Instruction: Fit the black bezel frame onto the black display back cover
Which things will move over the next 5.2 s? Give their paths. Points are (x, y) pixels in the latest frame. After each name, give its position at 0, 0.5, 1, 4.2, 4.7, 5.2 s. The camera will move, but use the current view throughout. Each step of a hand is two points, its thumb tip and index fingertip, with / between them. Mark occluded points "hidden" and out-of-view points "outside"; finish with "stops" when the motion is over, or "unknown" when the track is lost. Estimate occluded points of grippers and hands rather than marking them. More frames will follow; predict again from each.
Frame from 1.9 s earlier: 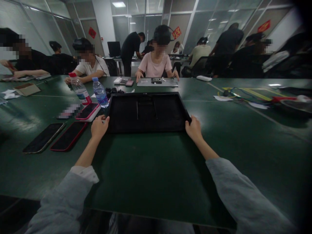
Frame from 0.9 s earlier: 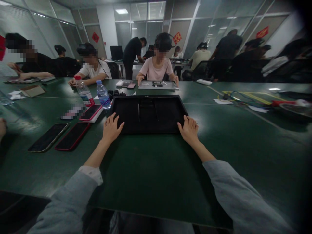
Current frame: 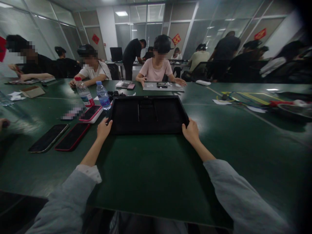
black display back cover: (147, 116) (149, 117) (148, 123) (255, 124) stops
black bezel frame: (147, 115) (149, 115) (148, 122) (234, 93) (165, 105) (152, 119)
left hand: (111, 121)/(109, 118) (111, 121)/(108, 119) (112, 122)/(109, 123) (110, 120)/(111, 121) (113, 118)/(103, 109) (115, 122)/(112, 121)
right hand: (183, 124)/(188, 119) (188, 125)/(188, 118) (188, 128)/(191, 119) (232, 123)/(255, 110) (215, 118)/(235, 108) (188, 128)/(188, 122)

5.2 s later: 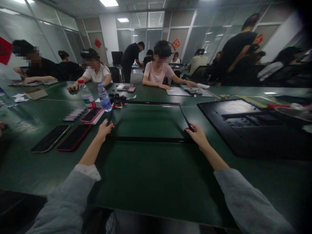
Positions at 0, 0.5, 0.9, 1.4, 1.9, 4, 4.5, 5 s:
black display back cover: (253, 125) (253, 125) (253, 125) (253, 125) (253, 125) hidden (150, 118) (150, 117)
black bezel frame: (151, 120) (150, 124) (149, 124) (149, 123) (149, 124) (148, 89) (159, 82) (155, 105)
left hand: (115, 123)/(113, 123) (112, 127)/(111, 125) (114, 125)/(112, 123) (129, 137)/(125, 125) (130, 141)/(127, 127) (127, 122)/(123, 125) (127, 123)/(121, 123) (129, 130)/(123, 127)

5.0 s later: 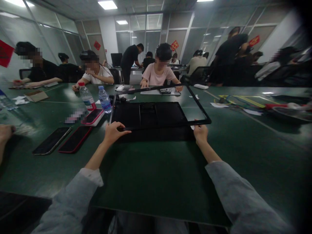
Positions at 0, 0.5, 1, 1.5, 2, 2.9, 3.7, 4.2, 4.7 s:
black bezel frame: (155, 106) (153, 111) (151, 118) stops
left hand: (129, 131)/(123, 129) (130, 134)/(124, 130) (130, 140)/(123, 137) (121, 124)/(120, 122) (114, 126)/(111, 123) stops
right hand: (194, 123)/(192, 121) (190, 125)/(195, 116) (190, 128)/(190, 119) stops

